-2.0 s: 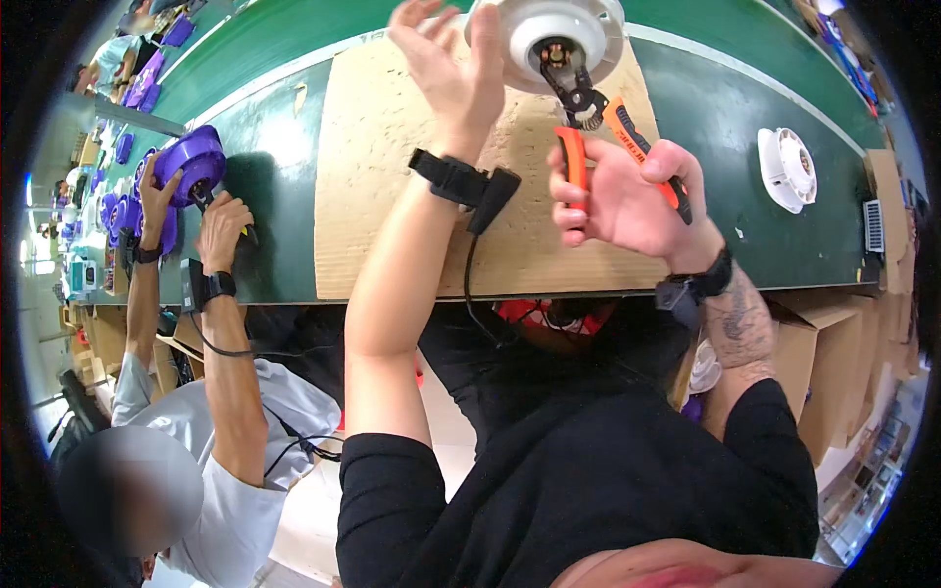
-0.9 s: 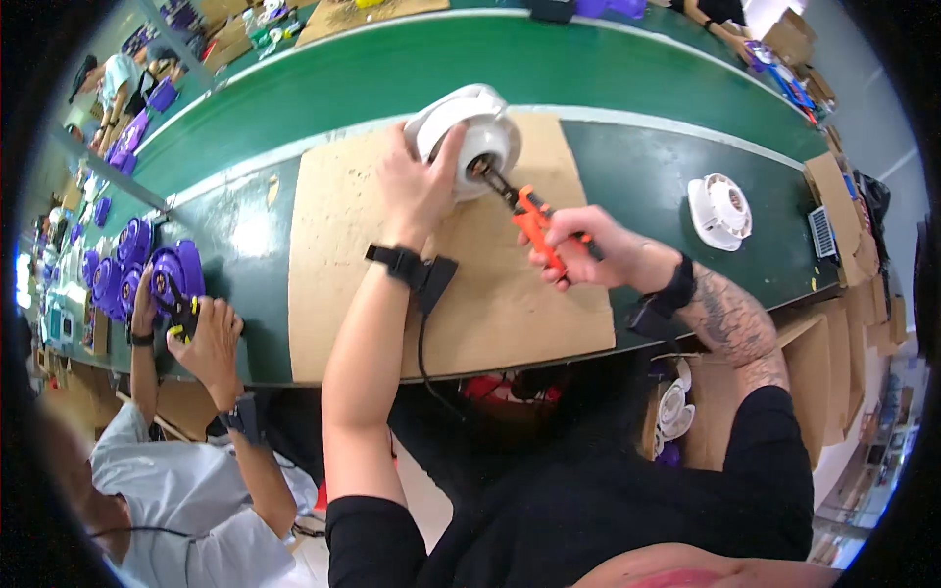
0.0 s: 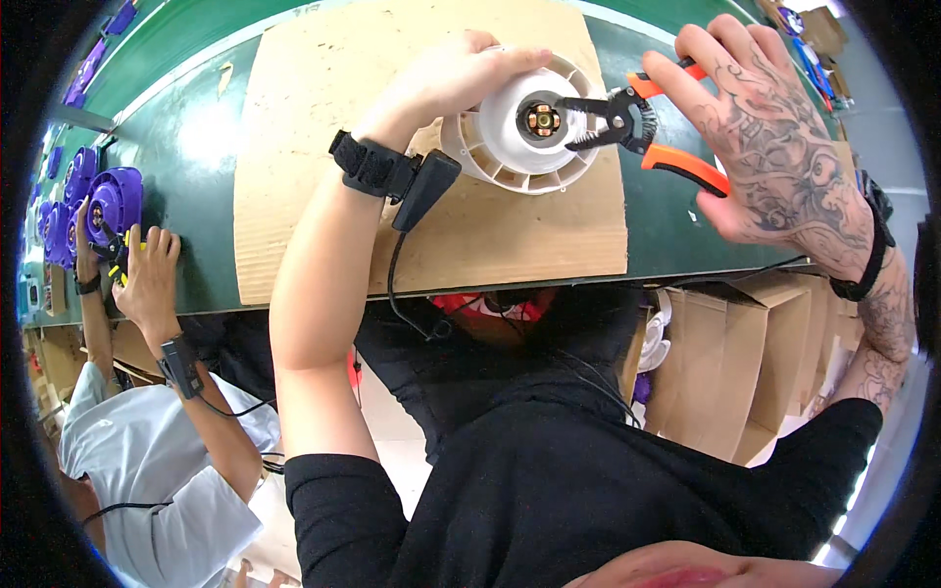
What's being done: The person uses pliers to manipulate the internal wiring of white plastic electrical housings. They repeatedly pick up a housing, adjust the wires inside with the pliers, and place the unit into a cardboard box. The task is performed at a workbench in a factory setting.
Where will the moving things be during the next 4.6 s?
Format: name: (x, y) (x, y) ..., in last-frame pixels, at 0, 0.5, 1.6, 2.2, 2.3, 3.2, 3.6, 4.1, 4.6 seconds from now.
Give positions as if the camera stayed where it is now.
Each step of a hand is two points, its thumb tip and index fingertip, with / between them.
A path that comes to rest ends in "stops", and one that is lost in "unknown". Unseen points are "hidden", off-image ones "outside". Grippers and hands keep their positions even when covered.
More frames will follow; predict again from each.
orange-handled pliers: (641, 121) (614, 121) (609, 122) (590, 62) (576, 35) (551, 45) (597, 106) (595, 41) (615, 42)
white plastic housing: (526, 123) (530, 143) (541, 144) (516, 80) (500, 55) outside outside (425, 25) (444, 29)
small copper-wound motor stator: (543, 119) (551, 134) (554, 133) (534, 71) (516, 45) (478, 10) (509, 70) (556, 79) (556, 79)
left hand: (541, 57)/(505, 72) (558, 78)/(527, 95) (569, 81)/(524, 86) (514, 9)/(496, 31) outside/(469, 7) outside outside/(266, 11) outside/(382, 21) (545, 95)/(550, 58)
right hand: (716, 165)/(665, 61) (685, 127)/(615, 52) (713, 138)/(584, 49) (671, 92)/(640, 10) (663, 97)/(641, 1) (573, 78)/(556, 77) (621, 138)/(606, 105) (608, 88)/(615, 35) (639, 67)/(602, 39)

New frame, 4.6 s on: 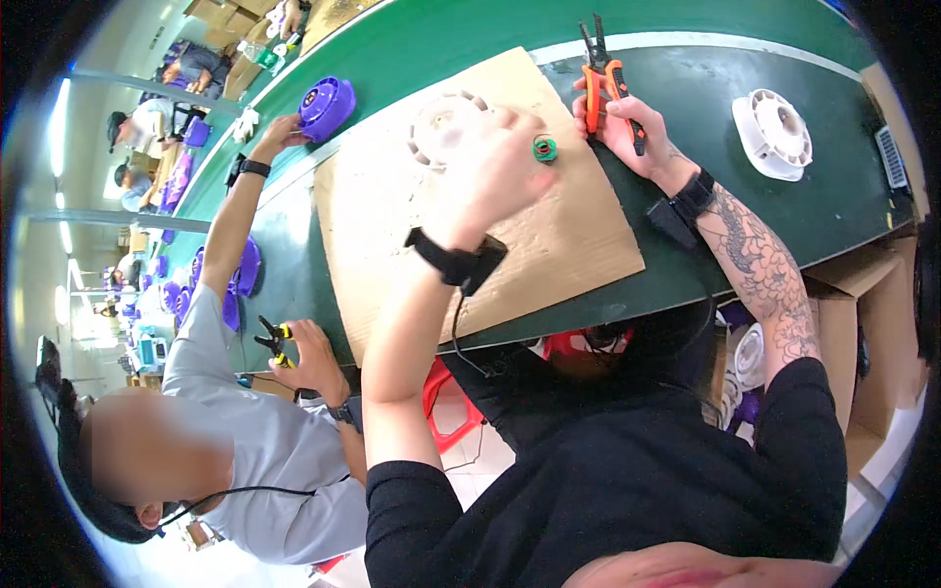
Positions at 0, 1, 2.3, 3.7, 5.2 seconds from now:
orange-handled pliers: (603, 76) (592, 80) (602, 87) (619, 161) (619, 161)
white plastic housing: (450, 129) (450, 129) (376, 37) (311, 73) (311, 73)
small copper-wound motor stator: (545, 148) hidden (428, 9) hidden hidden
left hand: (546, 163)/(538, 129) (408, 144)/(401, 132) (428, 15)/(407, 21) (530, 133)/(533, 120) (527, 123)/(528, 116)
right hand: (613, 103)/(579, 88) (598, 104)/(570, 91) (605, 119)/(586, 100) (761, 290)/(774, 265) (812, 425)/(825, 414)

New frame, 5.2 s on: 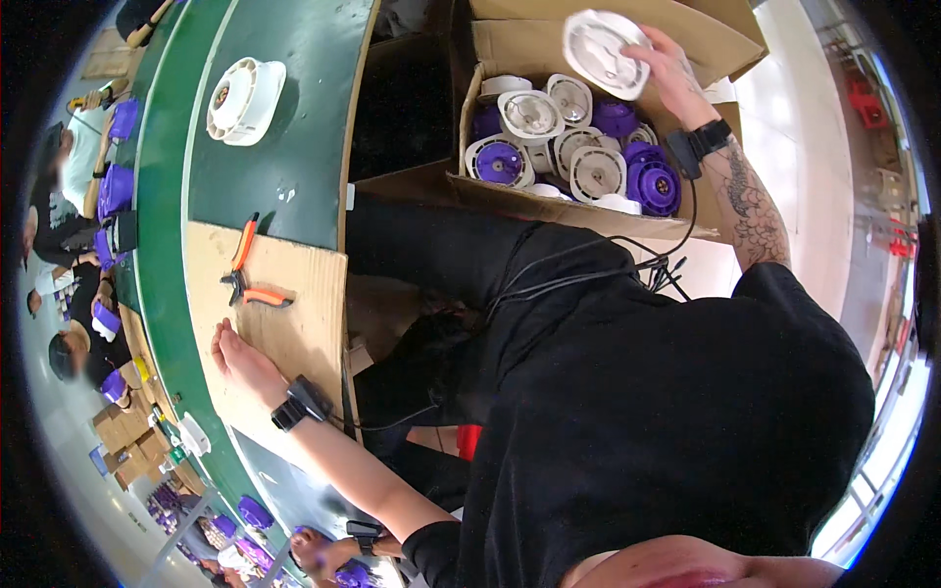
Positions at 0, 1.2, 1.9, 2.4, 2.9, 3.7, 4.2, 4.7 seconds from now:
orange-handled pliers: (244, 279) (244, 279) (245, 264) (253, 242) (163, 230) (225, 270) (211, 337) (199, 378)
white plastic housing: (606, 53) (214, 380) (224, 376) (225, 379) (228, 374) (245, 358) stops
left hand: (223, 334)/(221, 329) (203, 410)/(199, 397) (214, 404)/(211, 401) (215, 405)/(210, 400) (216, 400)/(214, 392) (222, 380)/(225, 362) stops
right hand: (627, 54)/(625, 28) (229, 312)/(200, 285) (262, 255)/(224, 252) (250, 214)/(242, 203) (192, 242)/(200, 221) (249, 273)/(223, 268) (191, 298)/(174, 331) (192, 336)/(171, 367)

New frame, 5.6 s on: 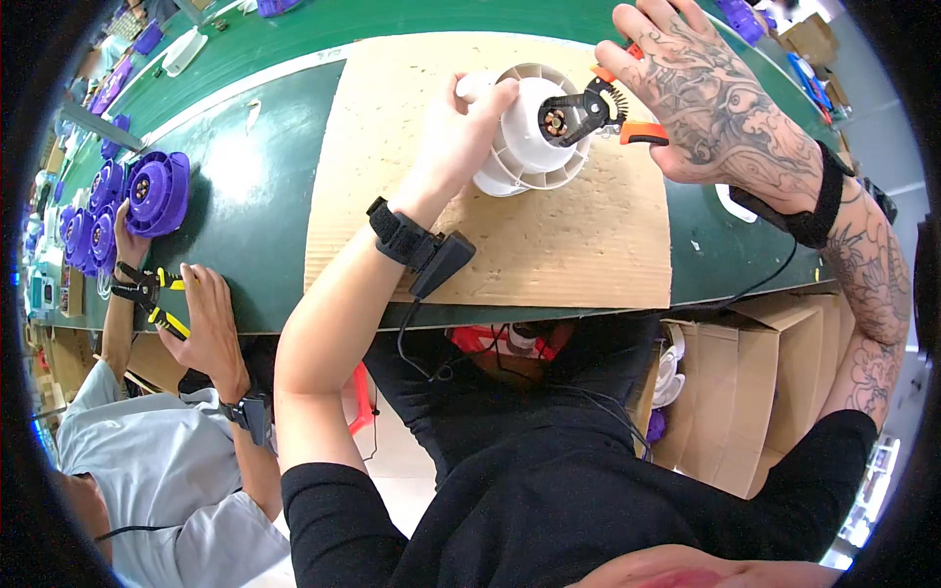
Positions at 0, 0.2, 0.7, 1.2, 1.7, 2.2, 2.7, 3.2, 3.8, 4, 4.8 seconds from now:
orange-handled pliers: (606, 109) (598, 102) (593, 102) (592, 109) (587, 115) (591, 119) (583, 113) (580, 111) (573, 100) (577, 106) (578, 113)
white plastic housing: (529, 129) (525, 128) (517, 123) (512, 120) (513, 122) (517, 121) (505, 113) (502, 112) (489, 106) (497, 112) (499, 117)
flat cardboard sheet: (490, 171) (490, 171) (490, 171) (490, 171) (490, 171) (490, 171) (490, 171) (490, 171) (474, 149) stops
left hand: (510, 82)/(489, 85) (504, 80)/(483, 83) (497, 75)/(477, 79) (496, 72)/(472, 74) (495, 73)/(483, 74) (495, 76)/(485, 73) (504, 74)/(471, 63) (492, 68)/(462, 56) (479, 61)/(453, 55) (481, 65)/(461, 58) (480, 70)/(465, 67)
right hand: (663, 129)/(634, 67) (657, 127)/(631, 64) (655, 135)/(632, 72) (657, 150)/(635, 85) (643, 153)/(621, 91) (645, 155)/(633, 94) (624, 135)/(614, 82) (623, 155)/(618, 89) (626, 156)/(605, 76) (628, 153)/(606, 74) (612, 144)/(610, 79)

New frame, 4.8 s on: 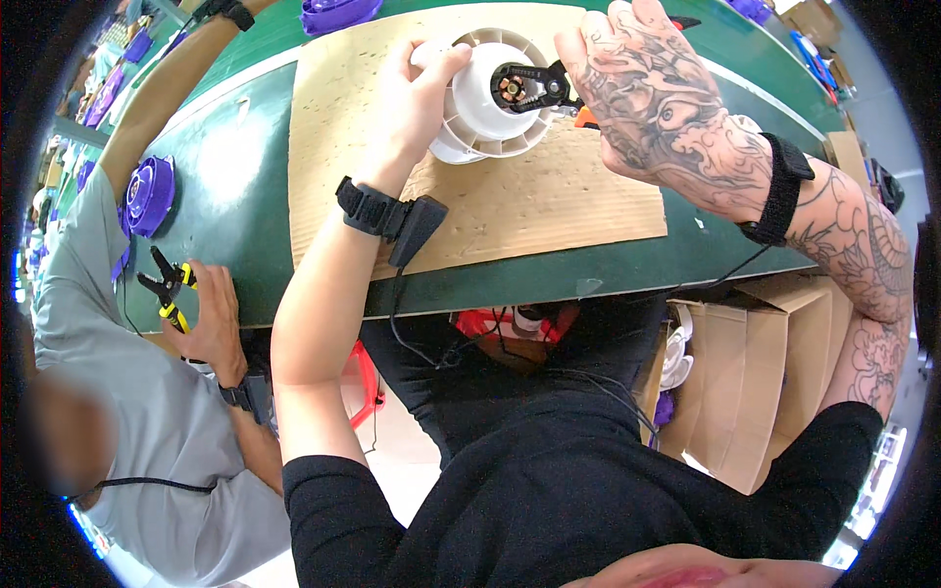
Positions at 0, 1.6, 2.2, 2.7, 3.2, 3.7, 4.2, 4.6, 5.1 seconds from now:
orange-handled pliers: (568, 87) (572, 93) (597, 63) (652, 120) (568, 51) (551, 67) (548, 73) (555, 76) (541, 92)
white plastic housing: (488, 96) (470, 78) (477, 91) (515, 117) (422, 37) (448, 34) (456, 42) (459, 42) (465, 48)
flat cardboard sheet: (470, 129) (444, 117) (429, 118) (477, 135) (495, 142) stops
left hand: (464, 49)/(451, 47) (478, 51)/(433, 31) (430, 53)/(435, 56) (469, 68)/(483, 75) (378, 25)/(356, 22) (433, 43)/(381, 21) (448, 54)/(397, 23) (454, 56)/(400, 24) (488, 63)/(441, 24)
right hand: (605, 118)/(599, 50) (612, 136)/(601, 72) (605, 100)/(566, 82) (665, 176)/(618, 138) (584, 92)/(586, 21) (573, 104)/(576, 54) (565, 109)/(573, 64) (576, 116)/(581, 77) (561, 131)/(561, 75)

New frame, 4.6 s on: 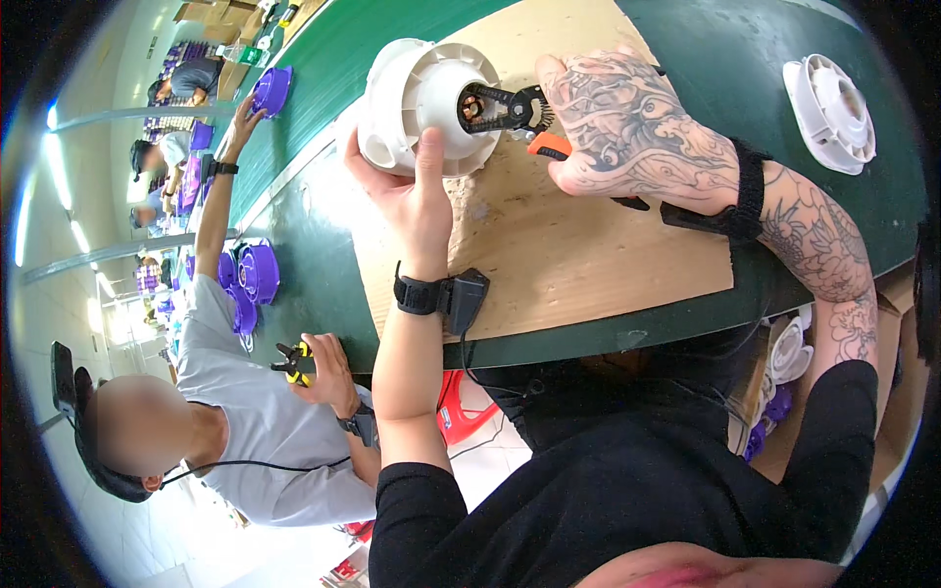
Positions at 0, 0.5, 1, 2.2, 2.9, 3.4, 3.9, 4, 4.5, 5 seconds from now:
orange-handled pliers: (535, 110) (534, 129) (525, 119) (533, 123) (534, 126) (538, 131) (536, 138) (535, 141) (540, 143) (549, 143)
white plastic housing: (429, 109) (424, 129) (413, 127) (428, 126) (430, 126) (430, 132) (431, 134) (430, 137) (433, 137) (412, 119)
left hand: (426, 132)/(367, 119) (450, 137)/(392, 112) (405, 136)/(373, 116) (414, 134)/(385, 116) (427, 134)/(387, 111) (435, 135)/(396, 111) (442, 137)/(394, 120) (440, 140)/(393, 124) (445, 139)/(397, 120) (439, 142)/(368, 129)
right hand: (578, 148)/(568, 95) (576, 163)/(548, 100) (569, 148)/(548, 90) (563, 164)/(546, 66) (560, 147)/(541, 79) (576, 174)/(552, 112) (562, 165)/(555, 116) (556, 153)/(557, 120) (572, 178)/(566, 129) (572, 184)/(567, 163)

